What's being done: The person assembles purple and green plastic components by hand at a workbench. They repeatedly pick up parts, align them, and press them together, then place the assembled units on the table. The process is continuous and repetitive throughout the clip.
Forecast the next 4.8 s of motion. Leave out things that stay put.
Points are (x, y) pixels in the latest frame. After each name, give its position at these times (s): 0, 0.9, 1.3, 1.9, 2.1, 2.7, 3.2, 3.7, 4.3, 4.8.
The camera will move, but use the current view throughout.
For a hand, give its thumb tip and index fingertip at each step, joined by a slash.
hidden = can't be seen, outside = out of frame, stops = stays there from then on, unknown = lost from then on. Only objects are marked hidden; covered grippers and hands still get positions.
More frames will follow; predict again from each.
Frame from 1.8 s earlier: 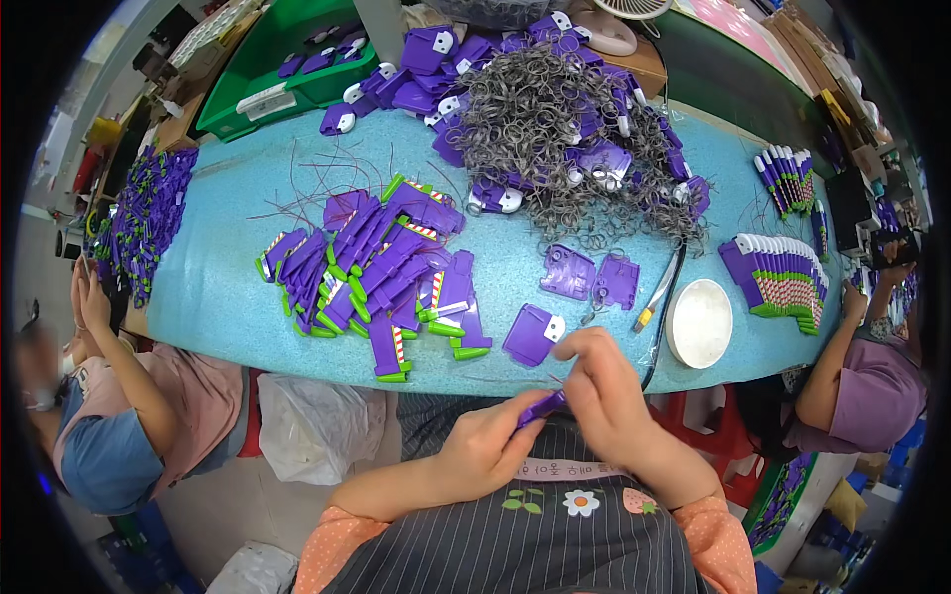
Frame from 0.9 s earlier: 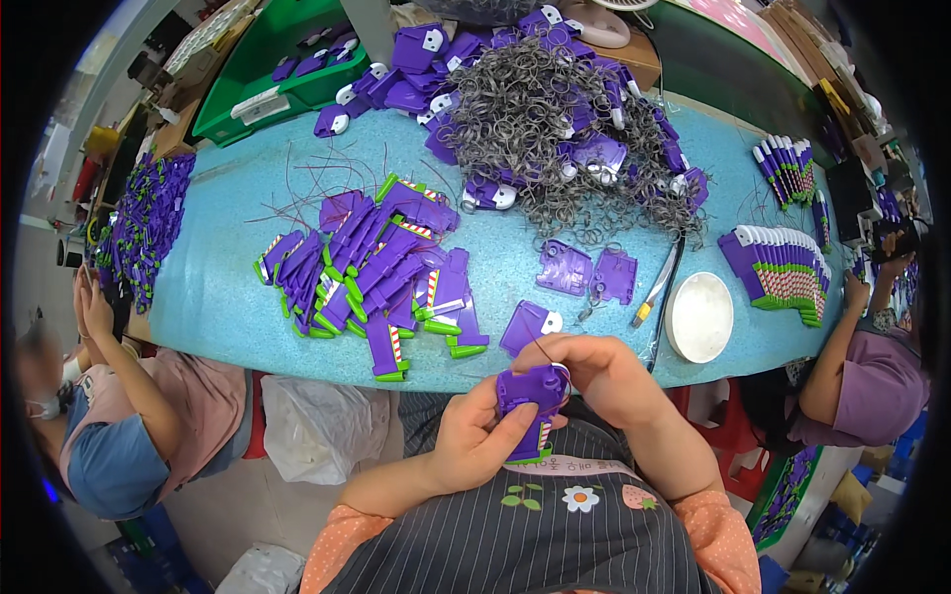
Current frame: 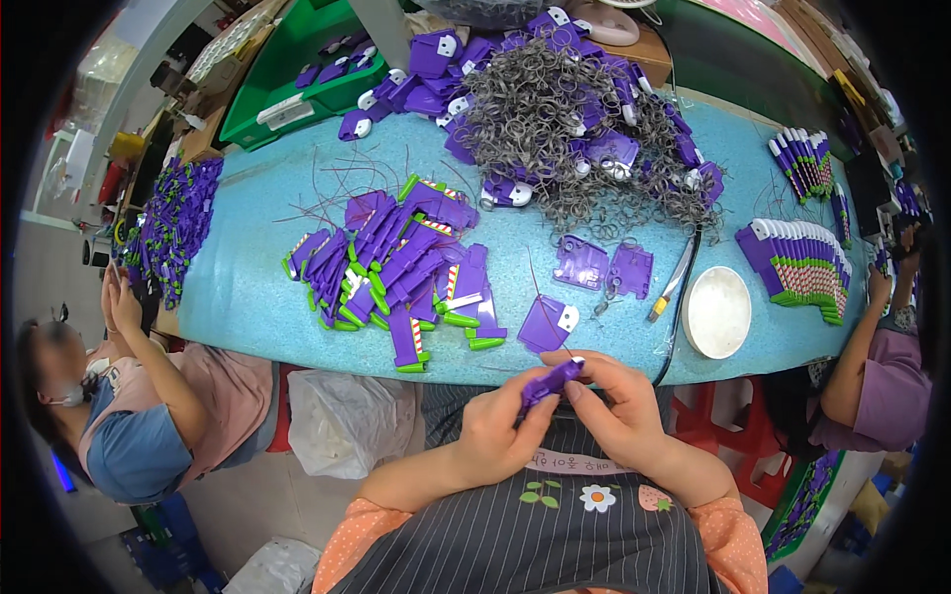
purple toy wing with green tip: (548, 385) (532, 389) (589, 353) (573, 394) (568, 407) (572, 449) (523, 429) (536, 441) (548, 443) (541, 432)
purple cover with white corner: (547, 324) (547, 324) (547, 324) (547, 324) (547, 324) (547, 324) (594, 360) (550, 402) (560, 407) (552, 402)
small metal torsion spring: hidden (660, 265) (706, 314) (605, 380) (599, 391) (598, 443) (544, 386) hidden hidden hidden
left hand: (546, 400)/(544, 365) (520, 394)/(533, 359) (577, 338)/(587, 310) (565, 401)/(582, 360) (562, 416)/(584, 375) (562, 457)/(585, 428) (532, 437)/(543, 388) (555, 440)/(569, 392) (553, 425)/(566, 401) (550, 421)/(553, 406)
right hand: (575, 387)/(555, 363) (660, 267)/(670, 268) (721, 323)/(725, 324) (625, 381)/(624, 378) (620, 394)/(615, 392) (611, 429)/(618, 420) (605, 373)/(614, 355) (572, 403)/(557, 373) (583, 398)/(586, 380) (575, 410)/(586, 402)

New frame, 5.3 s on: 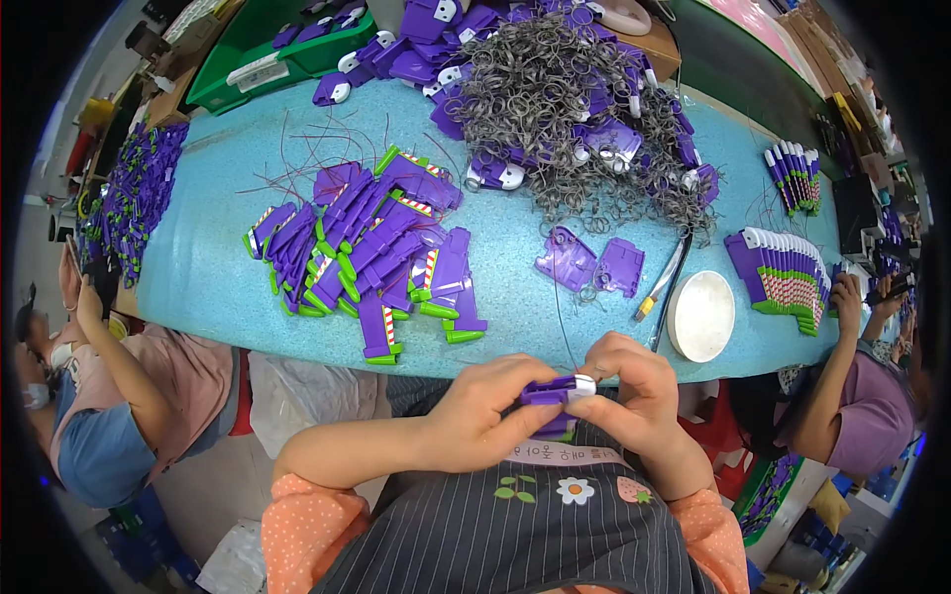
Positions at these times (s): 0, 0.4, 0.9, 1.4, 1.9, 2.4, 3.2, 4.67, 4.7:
purple toy wing with green tip: (553, 416) (552, 408) (548, 396) (559, 405) (569, 401) (768, 274) (749, 271) stops
purple cover with white corner: (556, 389) (540, 382) (549, 388) (562, 399) (572, 394) (775, 251) (746, 251) stops
purple toy wing with green tip: (377, 328) (377, 328) (377, 328) (377, 328) (377, 328) (377, 328) (377, 328) (498, 441) (502, 440)
purple housing base plate: hidden hidden hidden hidden hidden (390, 48) (537, 366) (515, 399) (521, 400)
purple cover with white corner: hidden hidden hidden hidden hidden (390, 49) (545, 367) (527, 328) (527, 328)
left hand: (552, 409)/(556, 382) (536, 385)/(535, 373) (549, 397)/(539, 375) (549, 426)/(561, 395) (562, 398)/(566, 382) (401, 87)/(409, 59) (538, 382)/(544, 338) (507, 394)/(526, 375) (515, 398)/(533, 380)
right hand: (567, 405)/(583, 374) (551, 423)/(557, 407) (546, 400)/(543, 376) (566, 408)/(567, 389) (561, 407)/(564, 388) (781, 256)/(789, 253) (557, 424)/(569, 335) (602, 329)/(570, 310) (601, 315)/(569, 297)

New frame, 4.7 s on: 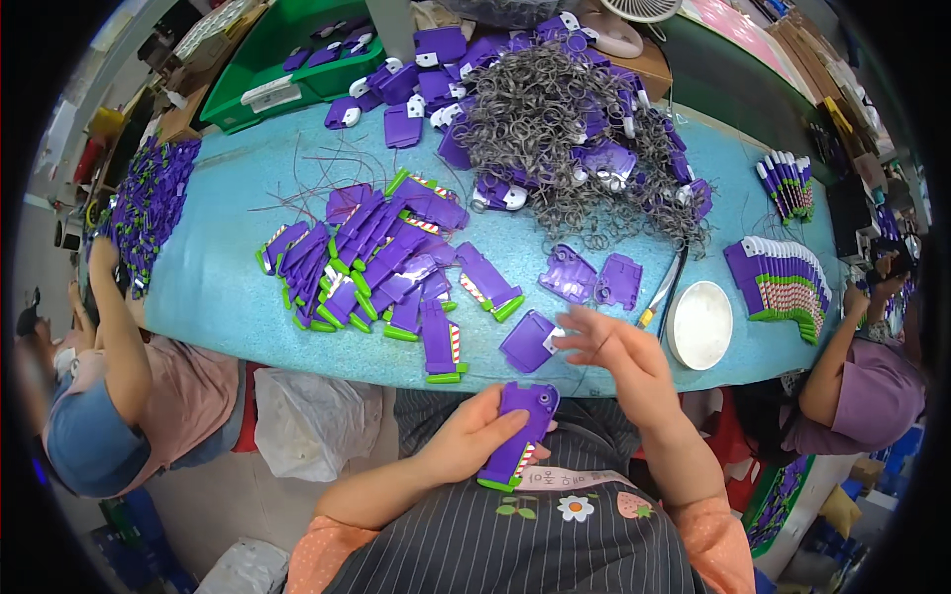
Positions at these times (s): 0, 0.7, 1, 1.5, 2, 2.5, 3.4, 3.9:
purple toy wing with green tip: (510, 450) (524, 432) (526, 435) (536, 415) (521, 400) (519, 411) (550, 386) (561, 340)
purple housing base plate: (528, 411) (519, 385) (520, 397) (540, 411) (529, 390) (525, 388) (554, 327) (555, 287)
left hand: (522, 409)/(539, 392) (519, 406)/(529, 369) (521, 420)/(529, 386) (534, 429)/(544, 399) (524, 405)/(520, 373) (524, 408)/(530, 383) (553, 334)/(569, 320) (560, 303)/(567, 292)
right hand: (602, 325)/(571, 310) (564, 384)/(575, 377) (558, 381)/(570, 382) (549, 377)/(555, 364) (545, 391)/(537, 360) (558, 394)/(547, 389) (619, 369)/(623, 354) (725, 357)/(727, 357)

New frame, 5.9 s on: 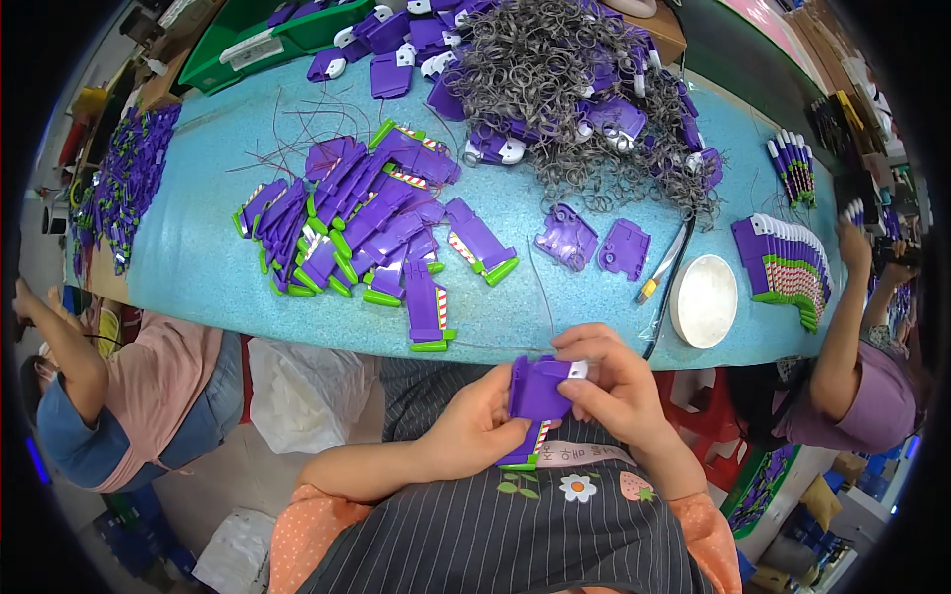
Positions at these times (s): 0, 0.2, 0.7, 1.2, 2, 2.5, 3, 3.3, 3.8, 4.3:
purple toy wing with green tip: (525, 440) (522, 434) (533, 440) (539, 403) (554, 397) (549, 370) (773, 265) (753, 259) stops
purple cover with white corner: (547, 388) (539, 385) (550, 398) (539, 384) (530, 361) (558, 358) (780, 241) (751, 241) stops
purple housing base plate: hidden hidden hidden hidden hidden hidden hidden (424, 154) (531, 349) (426, 325)
purple cover with white corner: (391, 74) (391, 74) (391, 74) (391, 74) (391, 74) (391, 74) (409, 115) (423, 146) (538, 347) (557, 318)
left hand: (530, 422)/(548, 368) (531, 423)/(549, 373) (539, 412)/(550, 391) (539, 397)/(549, 376) (525, 365)/(525, 346) (544, 392)/(541, 341) (389, 74)/(383, 65) (401, 137)/(412, 124) (506, 397)/(522, 344) (410, 335)/(420, 307)
right hand: (566, 386)/(561, 360) (553, 382)/(547, 357) (567, 384)/(568, 365) (552, 400)/(569, 387) (549, 388)/(550, 383) (565, 374)/(558, 353) (788, 252)/(799, 247) (759, 255)/(786, 238) (532, 387)/(552, 299) (551, 350)/(553, 267)

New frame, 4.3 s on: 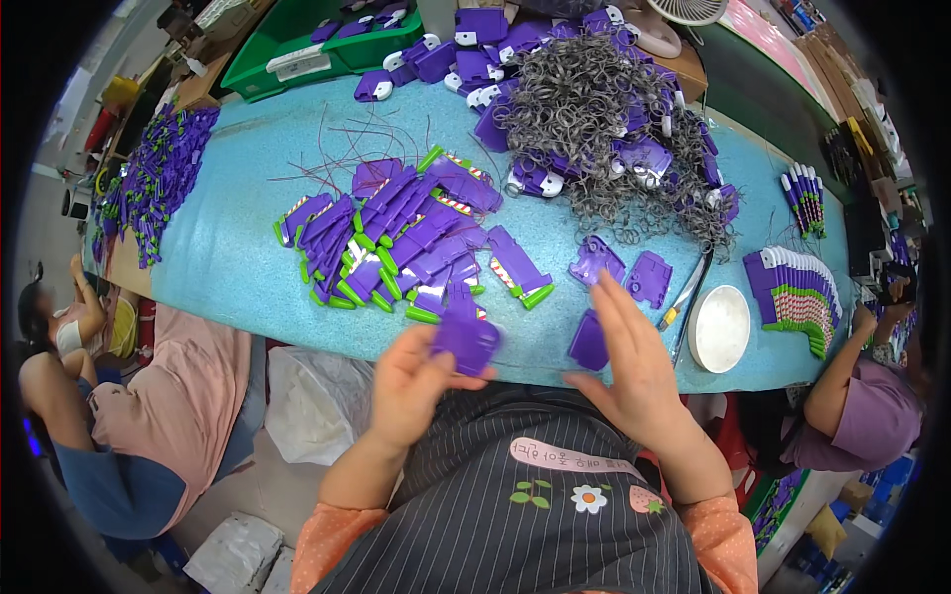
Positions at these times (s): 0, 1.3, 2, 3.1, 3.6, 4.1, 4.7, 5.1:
purple toy wing with green tip: (461, 301) (520, 399) (538, 399) (560, 446) (543, 377) (540, 429) (569, 404) (586, 416)
purple housing base plate: (467, 343) (518, 351) (543, 385) (566, 415) (544, 369) (544, 395) (553, 373) (572, 385)
left hand: (451, 351)/(461, 325) (520, 364)/(538, 340) (543, 406)/(550, 370) (563, 431)/(576, 403) (542, 387)/(539, 352) (538, 411)/(552, 386) (553, 395)/(566, 365) (567, 408)/(585, 377)
right hand: (582, 372)/(591, 294) (585, 364)/(585, 341) (578, 369)/(594, 368) (641, 290)/(647, 278) (565, 378)/(557, 351) (618, 335)/(611, 330) (749, 353)/(757, 334) (747, 360)/(748, 358)

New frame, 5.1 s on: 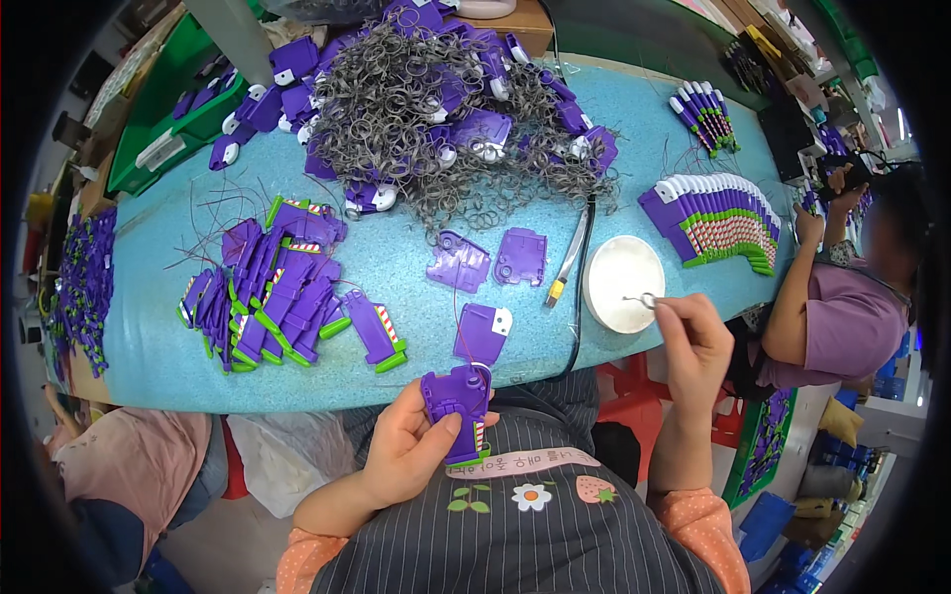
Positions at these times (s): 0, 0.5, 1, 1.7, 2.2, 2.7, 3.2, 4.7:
purple toy wing with green tip: (464, 428) (484, 427) (498, 452) (460, 455) (471, 463) (473, 457) (479, 426) (668, 218)
purple housing base plate: (456, 394) (484, 385) (511, 442) (451, 407) hidden hidden hidden hidden
purple cover with white corner: (481, 333) (481, 333) (481, 333) (514, 372) (468, 414) (474, 419) (470, 399) (653, 205)
small metal torsion spring: (645, 300) (509, 382) (528, 437) (462, 387) hidden hidden hidden hidden
left hand: (456, 418)/(469, 381) (480, 416)/(496, 374) (493, 460)/(512, 436) (459, 444)/(461, 392) (476, 443)/(481, 395) (466, 437)/(477, 408) (474, 416)/(482, 390) (392, 187)/(329, 56)
right hand: (661, 310)/(661, 308) (526, 387)/(527, 383) (542, 437)/(547, 416) (529, 371)/(534, 347) (483, 405)/(472, 375) (494, 413)/(496, 393) (488, 414)/(498, 386) (662, 222)/(680, 200)

